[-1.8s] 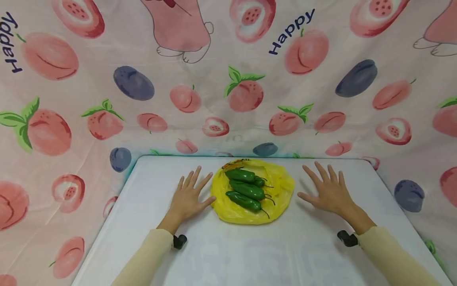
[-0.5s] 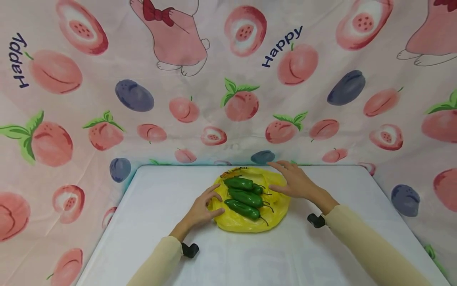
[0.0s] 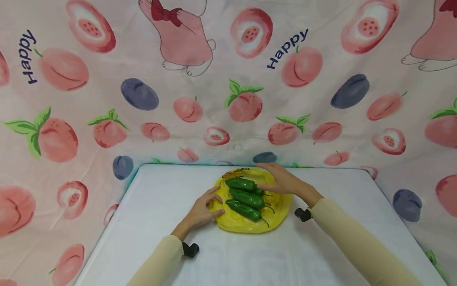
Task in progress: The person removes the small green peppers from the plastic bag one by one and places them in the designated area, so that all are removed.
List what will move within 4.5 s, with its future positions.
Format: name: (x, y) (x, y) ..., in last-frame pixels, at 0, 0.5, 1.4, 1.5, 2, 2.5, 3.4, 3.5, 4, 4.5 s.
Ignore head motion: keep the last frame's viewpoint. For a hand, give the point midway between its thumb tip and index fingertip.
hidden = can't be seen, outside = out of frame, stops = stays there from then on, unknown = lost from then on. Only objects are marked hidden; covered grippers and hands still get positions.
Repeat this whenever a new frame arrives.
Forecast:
small green pepper: (241, 184) (241, 184) (241, 184) (241, 184) (238, 183) (238, 183) (241, 178) (242, 178) (247, 175) (256, 174)
right hand: (258, 176) (250, 176) (238, 181) (238, 182) (238, 185) (238, 185) (243, 180) (244, 179) (248, 177) (257, 176)

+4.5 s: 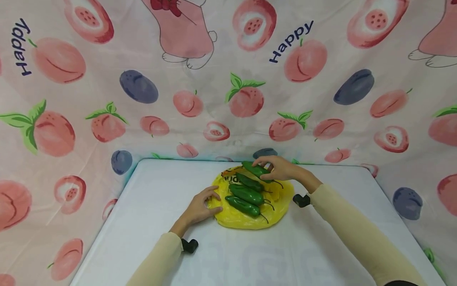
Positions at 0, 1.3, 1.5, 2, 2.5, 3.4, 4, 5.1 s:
small green pepper: (257, 171) (292, 169) (295, 170) (300, 173) (303, 178) (304, 182) stops
right hand: (257, 172) (291, 171) (294, 171) (299, 173) (302, 177) (302, 181) stops

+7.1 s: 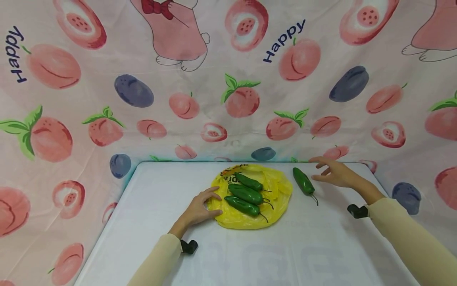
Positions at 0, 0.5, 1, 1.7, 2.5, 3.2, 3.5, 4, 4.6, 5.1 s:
right hand: (310, 170) (304, 167) (293, 165) (275, 164) (257, 168) (249, 175) (248, 176) (245, 179) stops

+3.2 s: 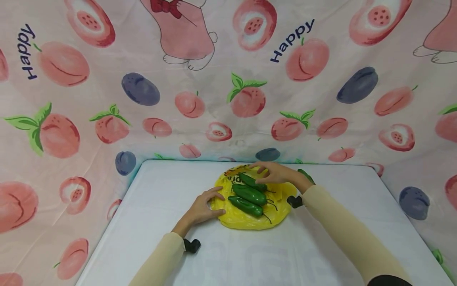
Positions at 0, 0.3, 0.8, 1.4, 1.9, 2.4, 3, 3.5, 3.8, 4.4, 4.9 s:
small green pepper: (252, 182) (252, 182) (251, 182) (251, 182) (250, 181) (250, 181) (251, 180) (249, 177) (245, 174) (246, 174) (251, 173)
right hand: (254, 175) (252, 176) (249, 180) (249, 182) (249, 182) (249, 182) (249, 181) (248, 178) (245, 174) (244, 174) (251, 173)

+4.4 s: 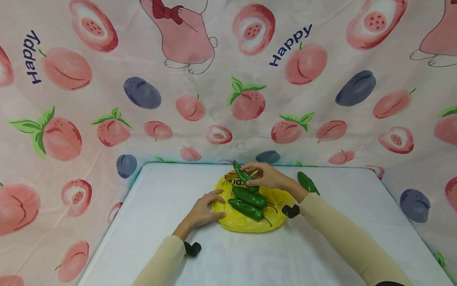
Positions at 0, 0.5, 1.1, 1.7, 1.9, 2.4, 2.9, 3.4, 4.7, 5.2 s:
small green pepper: (246, 176) (252, 176) (272, 173) (293, 171) (299, 171) (311, 174) (319, 175) (322, 177) (319, 181) (318, 182)
right hand: (244, 177) (251, 176) (271, 173) (293, 173) (299, 173) (312, 174) (319, 174) (321, 175) (317, 180) (317, 181)

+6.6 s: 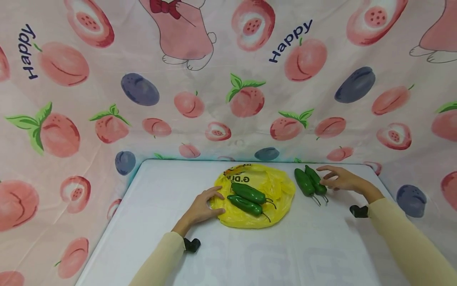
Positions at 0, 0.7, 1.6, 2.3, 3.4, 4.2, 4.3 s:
right hand: (319, 176) (316, 170) (311, 169) (296, 171) (264, 176) (247, 187) (246, 188)

